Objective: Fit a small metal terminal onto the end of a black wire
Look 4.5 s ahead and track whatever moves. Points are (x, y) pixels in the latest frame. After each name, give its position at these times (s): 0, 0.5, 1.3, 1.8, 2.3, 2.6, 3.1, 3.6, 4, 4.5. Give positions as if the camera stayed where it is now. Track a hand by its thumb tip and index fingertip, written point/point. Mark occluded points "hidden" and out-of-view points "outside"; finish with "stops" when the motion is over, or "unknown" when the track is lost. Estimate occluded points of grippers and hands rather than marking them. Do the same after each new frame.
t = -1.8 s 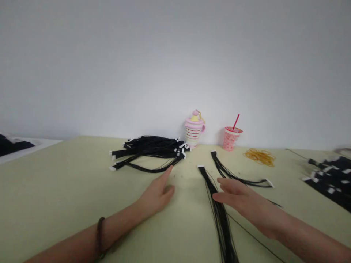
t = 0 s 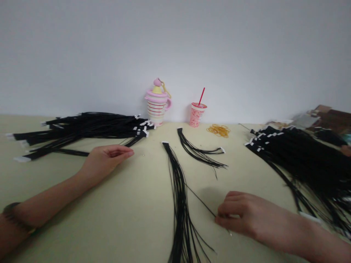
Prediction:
single black wire: (206, 206) (203, 205) (154, 190) (154, 182) (153, 183) (153, 184) (151, 184) (152, 184) (156, 184) (155, 183)
left hand: (135, 154)/(132, 154) (150, 171)/(148, 177) (152, 192)/(150, 190) (151, 193)/(150, 189) (152, 194)/(151, 191) (154, 191)/(153, 188) (153, 195)/(152, 191) stops
right hand: (225, 225)/(225, 232) (210, 240)/(215, 241) (160, 191)/(164, 196) (160, 190)/(158, 196) (160, 191)/(158, 196) (162, 191)/(160, 196) (160, 192)/(157, 196) (161, 191)/(158, 197) stops

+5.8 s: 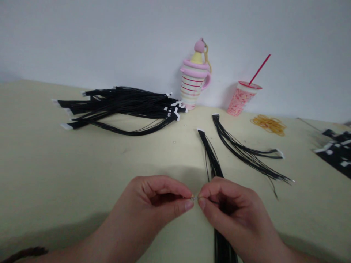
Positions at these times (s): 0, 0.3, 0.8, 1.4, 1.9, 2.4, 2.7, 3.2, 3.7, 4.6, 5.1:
small metal terminal: (193, 198) (194, 200) (192, 201) (193, 203) (194, 202) (195, 202) (194, 205) (216, 198) (195, 200) (194, 213) (196, 212)
single black wire: (212, 202) (213, 203) (212, 203) (212, 205) (212, 205) (214, 205) (214, 207) (232, 210) (214, 208) (209, 214) (206, 213)
left hand: (195, 203)/(193, 201) (196, 203)/(193, 201) (194, 207)/(192, 203) (194, 206)/(194, 201) (194, 206)/(195, 203) (197, 205)/(197, 205) (193, 203)/(196, 209) (184, 185)/(187, 186) (197, 206)/(187, 207) (195, 209)/(188, 217) (193, 208)/(192, 218)
right hand: (202, 201)/(201, 210) (202, 203)/(201, 212) (204, 205)/(202, 213) (204, 206)/(202, 215) (206, 206)/(204, 216) (204, 206)/(205, 213) (206, 211)/(205, 219) (220, 209)/(217, 206) (199, 205)/(198, 213) (203, 218)/(195, 217) (206, 218)/(201, 217)

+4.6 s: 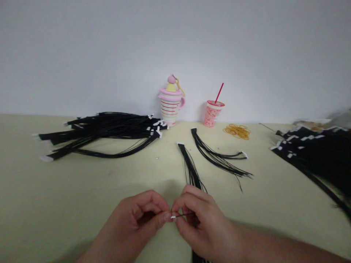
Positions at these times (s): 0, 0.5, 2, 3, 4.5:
small metal terminal: (173, 217) (174, 216) (172, 209) (173, 210) (173, 213)
left hand: (173, 213)/(168, 222) (172, 213)/(171, 222) (173, 205)/(166, 215) (171, 210)/(168, 216) (172, 215)/(169, 222)
right hand: (181, 219)/(174, 220) (184, 219)/(178, 219) (180, 210)/(176, 219) (179, 211)/(177, 220) (180, 213)/(176, 221)

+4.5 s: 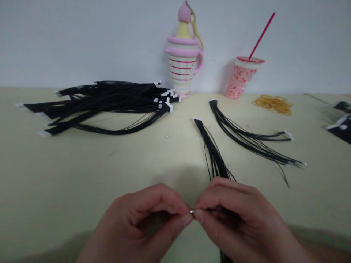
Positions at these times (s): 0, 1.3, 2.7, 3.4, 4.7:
small metal terminal: (192, 212) (197, 210) (196, 207) (194, 215) (196, 217)
left hand: (191, 215)/(188, 225) (190, 214)/(196, 225) (193, 211)/(200, 220) (194, 218)/(197, 214) (190, 218)/(201, 221)
right hand: (202, 213)/(198, 226) (203, 204)/(202, 226) (204, 203)/(209, 222) (206, 210)/(204, 225) (205, 212)/(205, 226)

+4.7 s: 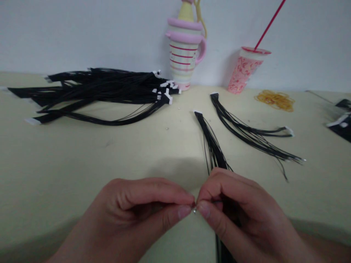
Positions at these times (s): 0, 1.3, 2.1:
left hand: (188, 210)/(200, 214) (190, 208)/(197, 210) (153, 165)/(161, 165)

